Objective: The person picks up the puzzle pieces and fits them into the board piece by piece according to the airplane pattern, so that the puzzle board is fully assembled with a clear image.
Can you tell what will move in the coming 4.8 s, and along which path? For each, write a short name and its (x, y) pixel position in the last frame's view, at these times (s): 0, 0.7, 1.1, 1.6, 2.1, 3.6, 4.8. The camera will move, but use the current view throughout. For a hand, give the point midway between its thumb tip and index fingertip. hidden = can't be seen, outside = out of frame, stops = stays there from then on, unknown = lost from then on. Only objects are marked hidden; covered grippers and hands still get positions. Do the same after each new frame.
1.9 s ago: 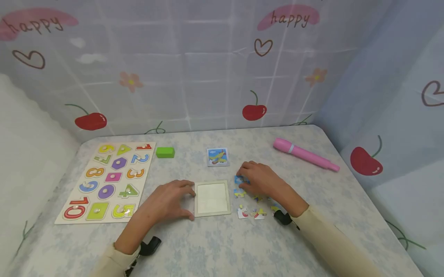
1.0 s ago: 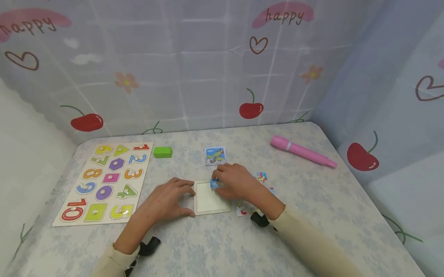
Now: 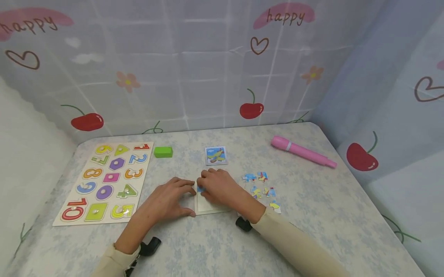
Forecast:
blue sky edge puzzle piece with red spot: (249, 177) (249, 177) (250, 177) (250, 178) (248, 177) (219, 183) (211, 186)
right hand: (203, 191) (235, 179) (250, 179) (252, 179) (251, 178) (222, 184) (214, 188)

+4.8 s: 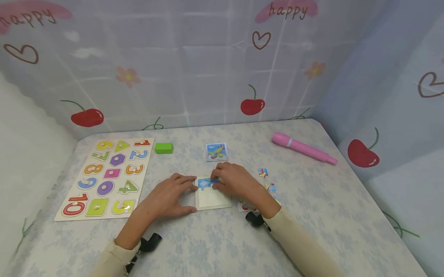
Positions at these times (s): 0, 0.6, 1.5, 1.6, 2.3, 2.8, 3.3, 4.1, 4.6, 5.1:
red airplane tail corner puzzle piece: (263, 172) (264, 172) (265, 172) (265, 172) (248, 173) (230, 177) (222, 181) stops
right hand: (215, 185) (238, 170) (266, 175) (266, 175) (250, 175) (231, 179) (224, 184) (222, 185) (236, 182) (243, 189)

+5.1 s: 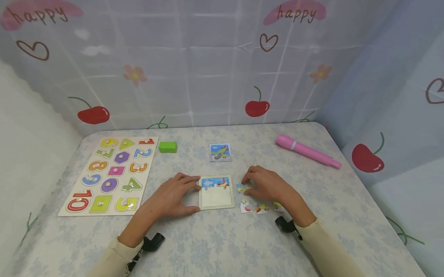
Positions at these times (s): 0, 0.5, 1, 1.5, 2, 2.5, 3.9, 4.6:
blue and yellow wing edge puzzle piece: (243, 189) (237, 185) (223, 187) (211, 190) (207, 192) stops
right hand: (246, 190) (241, 187) (227, 188) (215, 191) (211, 193) (213, 192) (260, 193) (257, 193)

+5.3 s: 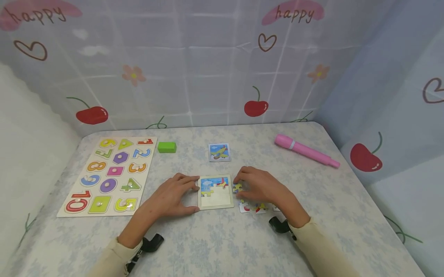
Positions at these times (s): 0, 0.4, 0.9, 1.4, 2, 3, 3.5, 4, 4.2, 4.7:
yellow airplane body puzzle piece: (238, 187) (227, 189) (217, 191) stops
blue edge puzzle piece with yellow tab: (273, 190) (273, 190) (273, 190) (273, 190) (273, 190) (273, 190) (273, 189) (266, 188) (260, 188) (247, 187)
right hand: (238, 192) (227, 193) (219, 194) (215, 195) (230, 191) (264, 190) (273, 192) (268, 191) (262, 191) (249, 190)

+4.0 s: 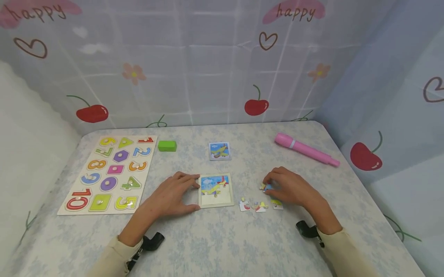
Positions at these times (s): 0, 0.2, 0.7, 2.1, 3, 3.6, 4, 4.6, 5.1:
blue edge puzzle piece with yellow tab: (266, 187) (261, 187) (248, 186) (225, 189) stops
white corner puzzle piece with red propeller: (245, 205) (245, 205) (245, 205) (245, 205) (245, 205) (245, 206) (236, 201) (219, 198) (206, 200)
right hand: (268, 190) (262, 189) (249, 188) (225, 191) (241, 202) (245, 208) (237, 203) (219, 200) (209, 201)

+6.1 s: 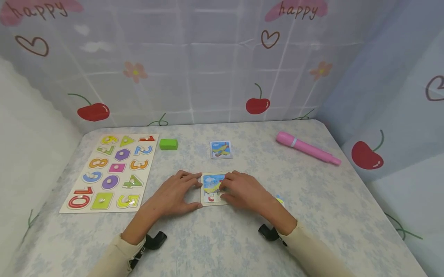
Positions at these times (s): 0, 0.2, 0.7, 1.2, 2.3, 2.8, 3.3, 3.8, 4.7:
white, red and yellow edge puzzle piece: (262, 205) (262, 205) (262, 205) (263, 204) (236, 199) (221, 196) stops
right hand: (223, 195) (237, 194) (260, 203) (263, 208) (237, 201) (224, 197) (220, 198) (220, 200) (269, 200)

